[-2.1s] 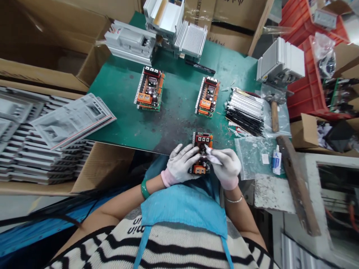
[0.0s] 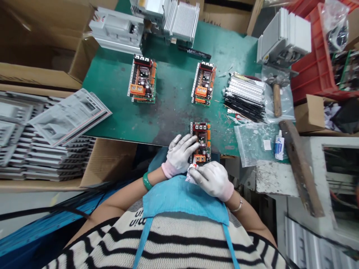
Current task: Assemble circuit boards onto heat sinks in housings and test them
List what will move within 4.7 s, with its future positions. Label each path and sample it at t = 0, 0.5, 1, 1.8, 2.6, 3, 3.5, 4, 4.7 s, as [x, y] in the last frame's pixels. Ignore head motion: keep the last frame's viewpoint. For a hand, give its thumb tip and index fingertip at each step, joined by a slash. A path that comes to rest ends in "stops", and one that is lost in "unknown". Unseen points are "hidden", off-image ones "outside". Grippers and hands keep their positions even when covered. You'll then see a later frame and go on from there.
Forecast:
crumpled white glue tube: [192, 173] [229, 167] [227, 132] [227, 134] [227, 140] [226, 145] [224, 147] [226, 150] [223, 156]
left hand: [199, 158]/[199, 144] [204, 166]/[202, 150] [202, 163]/[198, 158] stops
right hand: [191, 178]/[188, 175] [225, 166]/[228, 166] [227, 131]/[227, 129] [226, 133]/[226, 132] [226, 138]/[225, 138] [225, 143]/[224, 143] [222, 147]/[222, 146] [224, 149]/[223, 149] [221, 154]/[222, 153]

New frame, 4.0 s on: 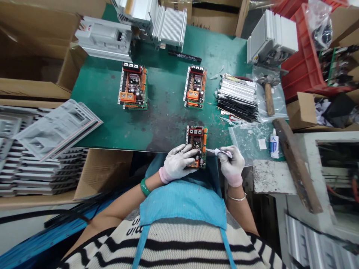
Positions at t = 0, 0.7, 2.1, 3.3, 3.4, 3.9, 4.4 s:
circuit board with orange terminals: [196, 146] [196, 147] [195, 76] stops
circuit board with orange terminals: [133, 84] [133, 84] [132, 90] [198, 149] stops
crumpled white glue tube: [221, 153] [219, 159] [226, 144] [213, 133] [210, 133] [217, 134] [216, 150]
left hand: [198, 168]/[194, 162] [198, 168]/[196, 161] [148, 115]/[142, 101] [200, 170]/[197, 151] stops
right hand: [219, 152]/[219, 152] [217, 158]/[217, 156] [226, 143]/[226, 140] [207, 132]/[205, 130] [205, 131]/[203, 130] [213, 132]/[211, 131] [212, 147]/[209, 144]

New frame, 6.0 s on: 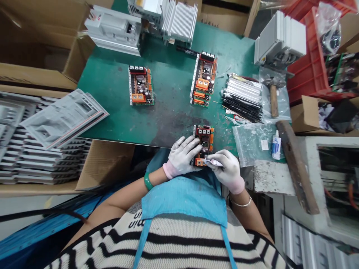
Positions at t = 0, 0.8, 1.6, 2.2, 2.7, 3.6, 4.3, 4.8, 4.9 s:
crumpled white glue tube: [213, 162] [219, 178] [208, 179] [231, 135] [229, 136] [229, 141] [228, 149] stops
left hand: [205, 166]/[202, 146] [205, 168]/[202, 145] [205, 170]/[202, 146] [203, 168]/[199, 160] stops
right hand: [207, 162]/[206, 160] [214, 174]/[214, 173] [206, 181]/[205, 177] [229, 135]/[229, 133] [228, 135]/[226, 134] [228, 140]/[225, 139] [226, 149]/[224, 148] stops

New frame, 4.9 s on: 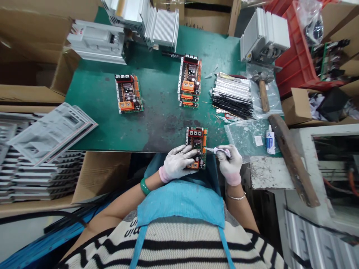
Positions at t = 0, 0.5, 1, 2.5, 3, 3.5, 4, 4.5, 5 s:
circuit board with orange terminals: [196, 148] [196, 148] [196, 148] [186, 65] stops
circuit board with orange terminals: [129, 93] [129, 93] [129, 93] [129, 93] [156, 124] [191, 144] [195, 145] stops
crumpled white glue tube: [220, 152] [221, 154] [221, 157] [230, 138] [226, 143] [220, 133] [215, 127] [201, 128] [213, 129]
left hand: [199, 169]/[194, 162] [199, 169]/[195, 162] [199, 170]/[196, 162] [166, 94]/[149, 67] [175, 152]/[163, 131] [196, 171]/[197, 161] [199, 166]/[195, 147] [197, 164]/[195, 149] [197, 164]/[196, 148]
right hand: [218, 150]/[217, 150] [219, 153]/[218, 153] [219, 156]/[218, 156] [229, 137]/[229, 136] [228, 138]/[226, 140] [218, 131]/[218, 129] [210, 123]/[212, 126] [196, 127]/[200, 127] [206, 128]/[212, 129]

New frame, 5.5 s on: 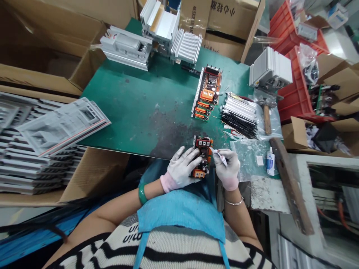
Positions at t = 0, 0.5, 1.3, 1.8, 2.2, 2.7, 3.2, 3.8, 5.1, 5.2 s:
crumpled white glue tube: [220, 157] [195, 158] [218, 171] [212, 173] [218, 179] [199, 191] [199, 190] [230, 150] [225, 150] [227, 151]
left hand: [202, 177]/[202, 158] [202, 175]/[201, 155] [204, 178]/[201, 158] [203, 177]/[201, 158] [205, 179]/[202, 157] [204, 177]/[202, 157] [203, 176]/[202, 157] [201, 178]/[197, 172] stops
right hand: [214, 154]/[218, 156] [195, 158]/[193, 156] [212, 169]/[215, 171] [205, 172]/[210, 174] [212, 177]/[216, 180] [199, 191]/[201, 194] [198, 191]/[201, 194] [228, 147]/[227, 143] [223, 148]/[224, 148] [224, 149]/[225, 149]

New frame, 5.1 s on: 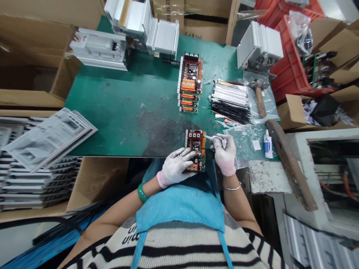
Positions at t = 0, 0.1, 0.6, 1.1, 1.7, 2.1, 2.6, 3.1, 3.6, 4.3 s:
circuit board with orange terminals: [195, 150] [196, 150] [196, 150] [196, 150] [196, 150] [196, 150] [196, 150] [195, 150] [194, 150] [182, 72]
crumpled white glue tube: [218, 140] [220, 141] [219, 147] [219, 152] [219, 155] [219, 158] [217, 160] [257, 156] [274, 144] [272, 145]
left hand: [197, 171]/[193, 166] [197, 171]/[193, 166] [197, 171]/[193, 166] [198, 171]/[192, 166] [198, 171]/[194, 166] [197, 172]/[193, 166] [197, 171]/[194, 166] [196, 170]/[192, 166] [195, 166]/[192, 164] [184, 101]/[180, 83]
right hand: [215, 139]/[216, 138] [216, 140]/[217, 139] [215, 146]/[217, 145] [215, 151]/[217, 150] [215, 154]/[217, 153] [215, 156]/[217, 156] [213, 160]/[214, 159] [255, 153]/[255, 153] [272, 142]/[277, 140] [208, 139]/[207, 135]

